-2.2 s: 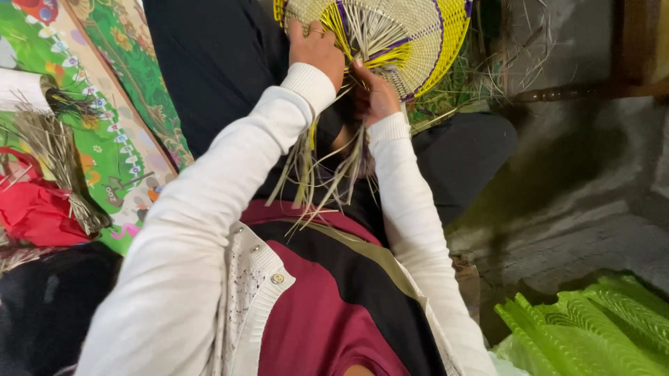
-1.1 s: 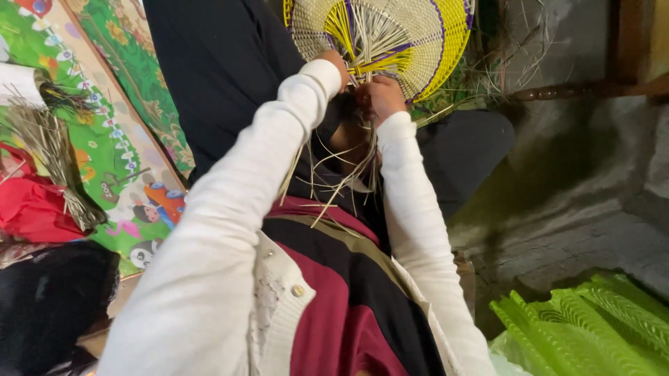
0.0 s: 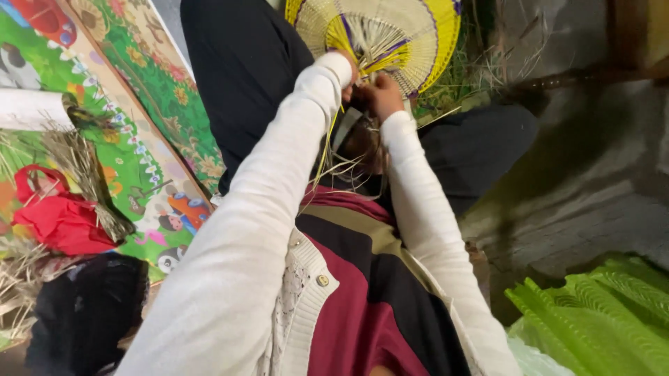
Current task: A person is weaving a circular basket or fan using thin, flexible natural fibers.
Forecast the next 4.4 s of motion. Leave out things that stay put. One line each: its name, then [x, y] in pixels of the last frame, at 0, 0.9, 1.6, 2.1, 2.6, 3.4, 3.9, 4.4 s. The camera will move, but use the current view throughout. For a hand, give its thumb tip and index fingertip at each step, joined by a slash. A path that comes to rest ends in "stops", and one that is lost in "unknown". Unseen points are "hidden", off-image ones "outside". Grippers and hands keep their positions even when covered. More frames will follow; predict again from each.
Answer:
round yellow and cream woven fan: [374, 30] [388, 35] [377, 38] [375, 43] [367, 40] [370, 36] [370, 34] [371, 30]
left hand: [351, 77]/[347, 77] [351, 75]/[347, 89] [350, 84]/[337, 80] [337, 89]/[331, 93] [333, 90]/[334, 101] [338, 91]/[343, 99] [336, 87]/[338, 96] [336, 84]/[340, 98]
right hand: [360, 83]/[367, 85] [368, 98]/[365, 102] [359, 91]/[358, 94] [356, 106]/[353, 108] [354, 95]/[354, 101] [352, 101]/[356, 100] [364, 86]/[359, 94] [358, 84]/[359, 87]

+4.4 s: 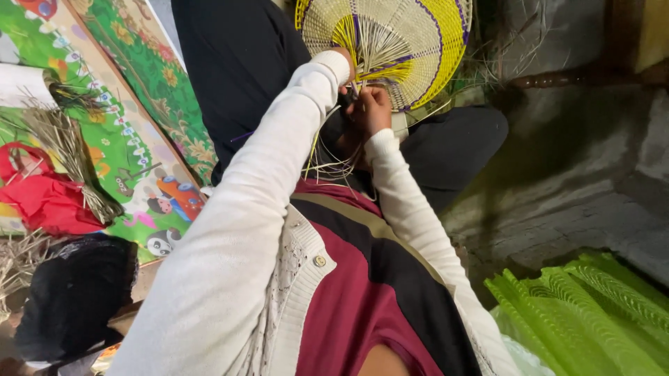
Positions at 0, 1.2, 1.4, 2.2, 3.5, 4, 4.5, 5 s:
round yellow and cream woven fan: [384, 32] [394, 31] [386, 28] [392, 24] [391, 18] stops
left hand: [347, 85]/[349, 100] [355, 75]/[349, 61] [352, 75]/[341, 71] [353, 82]/[352, 90] [358, 64]/[343, 68] [350, 75]/[343, 83] [354, 73]/[353, 82] [356, 80]/[356, 85]
right hand: [366, 85]/[366, 88] [374, 80]/[378, 89] [373, 81]/[373, 86] [383, 81]/[380, 83] [379, 65]/[377, 79] [374, 64]/[374, 77] stops

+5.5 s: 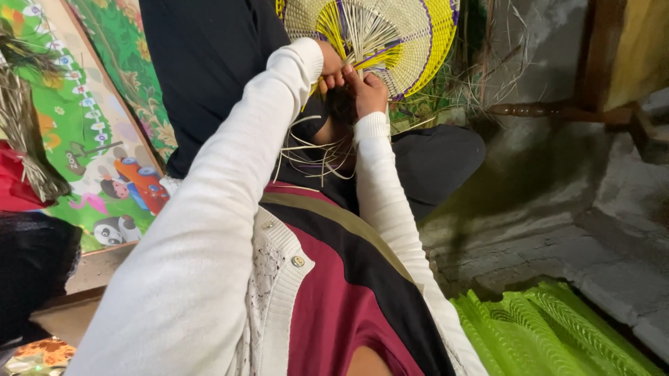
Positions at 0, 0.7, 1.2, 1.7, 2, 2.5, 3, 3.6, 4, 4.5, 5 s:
round yellow and cream woven fan: [368, 24] [370, 24] [369, 24] [364, 22] [366, 24] [366, 22] [370, 23] [375, 22] [376, 25] [385, 30] [385, 25]
left hand: [336, 78]/[337, 87] [337, 71]/[330, 69] [337, 77]/[329, 84] [334, 81]/[328, 87] [334, 84]/[337, 88] [344, 79]/[339, 84] [347, 81]/[336, 76] [356, 86]/[342, 85] [354, 87]/[343, 87] [364, 87]/[353, 86] [370, 83]/[353, 82]
right hand: [351, 69]/[351, 80] [357, 80]/[354, 82] [351, 80]/[354, 82] [359, 80]/[354, 82] [357, 78]/[351, 82] [356, 86]/[352, 90] [375, 120]/[370, 130] [358, 96]/[369, 94] [363, 97]/[366, 104] [363, 69]/[366, 78] [385, 86]/[391, 70]

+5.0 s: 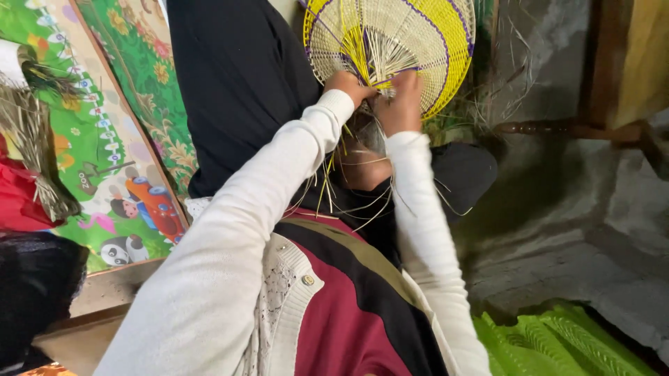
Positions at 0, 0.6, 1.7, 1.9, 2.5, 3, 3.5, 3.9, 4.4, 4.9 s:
round yellow and cream woven fan: [389, 41] [388, 37] [387, 44] [386, 42] [388, 43] [384, 43] [389, 42] [380, 52] [376, 59] [376, 65]
left hand: [374, 96]/[358, 95] [371, 88]/[363, 90] [371, 91]/[358, 95] [368, 90]/[363, 93] [366, 95]/[358, 93] [365, 94]/[355, 98] [367, 96]/[360, 96] [360, 103]/[352, 110] [346, 104]/[337, 110] [344, 109]/[337, 110]
right hand: [389, 97]/[395, 81] [387, 88]/[395, 84] [367, 105]/[361, 114] [341, 149]/[339, 153] [391, 61]/[374, 66] [417, 136]/[414, 128] [376, 87]/[383, 83] [368, 102]/[373, 102] [356, 115]/[356, 110] [356, 121]/[359, 120]

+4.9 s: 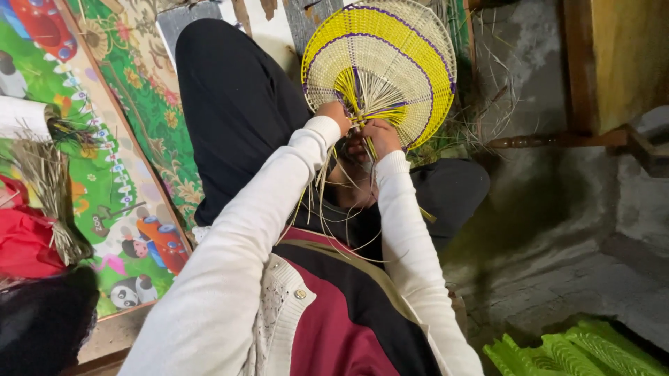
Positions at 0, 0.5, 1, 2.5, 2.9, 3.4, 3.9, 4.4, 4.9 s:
round yellow and cream woven fan: [378, 76] [371, 83] [364, 92] [364, 87] [374, 81] [376, 86] [373, 88] [366, 103] [367, 101]
left hand: [348, 119]/[342, 120] [342, 123]/[335, 125] [341, 132]/[331, 132] [285, 99]/[280, 71] [348, 134]/[347, 141] [348, 135]/[343, 137] [339, 136]/[340, 138] [369, 147]/[362, 144] [368, 169]/[372, 161]
right hand: [359, 132]/[362, 130] [351, 131]/[354, 136] [347, 136]/[349, 138] [352, 135]/[353, 137] [362, 130]/[362, 131] [362, 134]/[363, 130] [360, 137]/[360, 135] [356, 153]/[358, 150] [359, 152]/[354, 151]

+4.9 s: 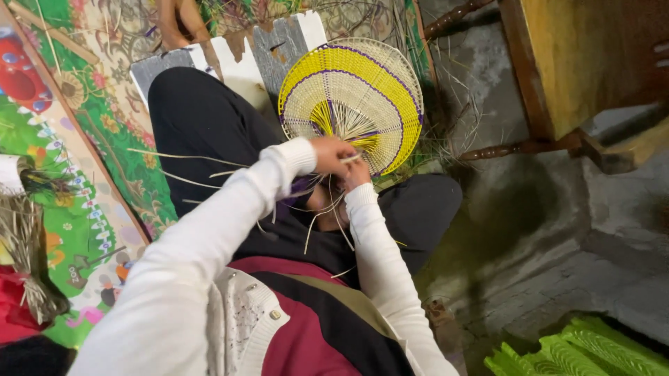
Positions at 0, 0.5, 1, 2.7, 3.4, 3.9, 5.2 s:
round yellow and cream woven fan: [350, 108] [354, 118] [347, 123] [345, 114] [366, 94] [373, 91] [366, 108]
left hand: [350, 175]/[354, 167] [321, 89]/[331, 86] [324, 159]/[317, 161] [341, 206]/[347, 199] [339, 134]/[331, 135] [333, 131]/[326, 134] [345, 149]/[332, 146]
right hand: [342, 157]/[337, 156] [340, 152]/[338, 160] [332, 154]/[337, 164] [330, 149]/[335, 157] [344, 129]/[345, 141] [344, 137]/[346, 142] [347, 153]/[349, 156]

